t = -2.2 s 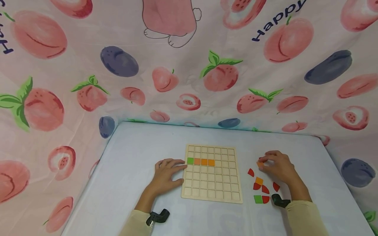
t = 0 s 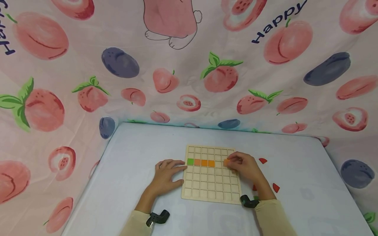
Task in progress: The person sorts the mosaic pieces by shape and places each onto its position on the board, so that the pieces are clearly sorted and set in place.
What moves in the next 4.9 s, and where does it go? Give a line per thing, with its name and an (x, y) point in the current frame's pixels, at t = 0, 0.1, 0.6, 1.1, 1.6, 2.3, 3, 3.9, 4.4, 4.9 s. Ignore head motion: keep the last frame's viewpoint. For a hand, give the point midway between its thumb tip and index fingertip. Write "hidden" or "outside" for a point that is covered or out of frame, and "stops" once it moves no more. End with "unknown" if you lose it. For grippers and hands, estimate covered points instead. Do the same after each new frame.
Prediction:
pale orange square tile: (227, 163) (224, 163) (219, 162) stops
bright orange square tile: (260, 182) (260, 182) (260, 182) (260, 182) (260, 182) (260, 182) hidden (259, 183) (257, 176) (257, 175)
right hand: (228, 161) (225, 162) (222, 161) (220, 162) (220, 162) (220, 164) (231, 160) (257, 177) stops

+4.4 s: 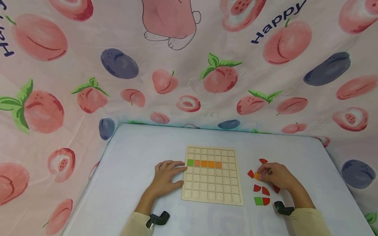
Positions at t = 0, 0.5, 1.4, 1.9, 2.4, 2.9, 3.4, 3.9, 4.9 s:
bright orange square tile: (258, 176) (257, 176) (239, 166) (228, 164) stops
right hand: (259, 176) (257, 176) (240, 163) (229, 161) (227, 161) (227, 162) (226, 163) (226, 165) (236, 168)

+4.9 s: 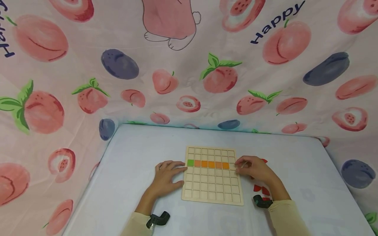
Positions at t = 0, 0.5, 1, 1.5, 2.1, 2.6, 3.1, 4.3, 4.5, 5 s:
green square tile: hidden (258, 201) (258, 201) (254, 187) (255, 178) (246, 170) (237, 164) (232, 166) stops
red quarter-circle tile: (257, 188) (257, 188) (257, 188) (257, 182) (257, 179) stops
right hand: (236, 168) (252, 179) (254, 193) (252, 186) (255, 180) (248, 167) (239, 163) (234, 164) stops

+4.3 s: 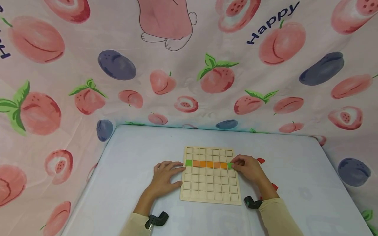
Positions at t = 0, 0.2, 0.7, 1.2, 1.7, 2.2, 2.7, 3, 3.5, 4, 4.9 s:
red quarter-circle tile: (262, 161) (262, 161) (262, 161) (262, 161) (261, 160) (260, 160) (260, 160) (260, 160) (260, 160) (260, 160) (233, 161)
right hand: (232, 164) (232, 164) (232, 165) (232, 165) (237, 163) (256, 157) (261, 158) (262, 160) (261, 161) (260, 161) (233, 159)

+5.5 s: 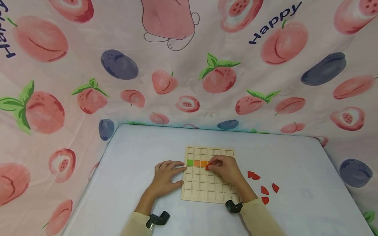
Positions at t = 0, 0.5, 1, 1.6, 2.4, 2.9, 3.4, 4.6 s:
red quarter-circle tile: (208, 167) (196, 169) (192, 169) stops
right hand: (209, 166) (199, 166) (194, 167) (192, 167) (191, 168) (192, 169) (193, 169) (240, 165)

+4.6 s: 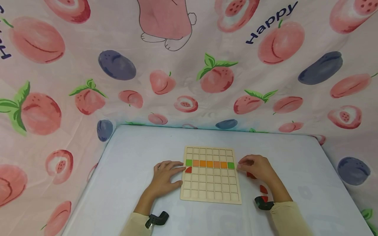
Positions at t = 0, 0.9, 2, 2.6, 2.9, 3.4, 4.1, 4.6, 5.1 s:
red quarter-circle tile: (249, 174) (250, 173) (225, 164) (209, 162) (203, 165) (198, 168) stops
right hand: (239, 165) (250, 173) (225, 165) (208, 163) (204, 164) (200, 165) (199, 167) stops

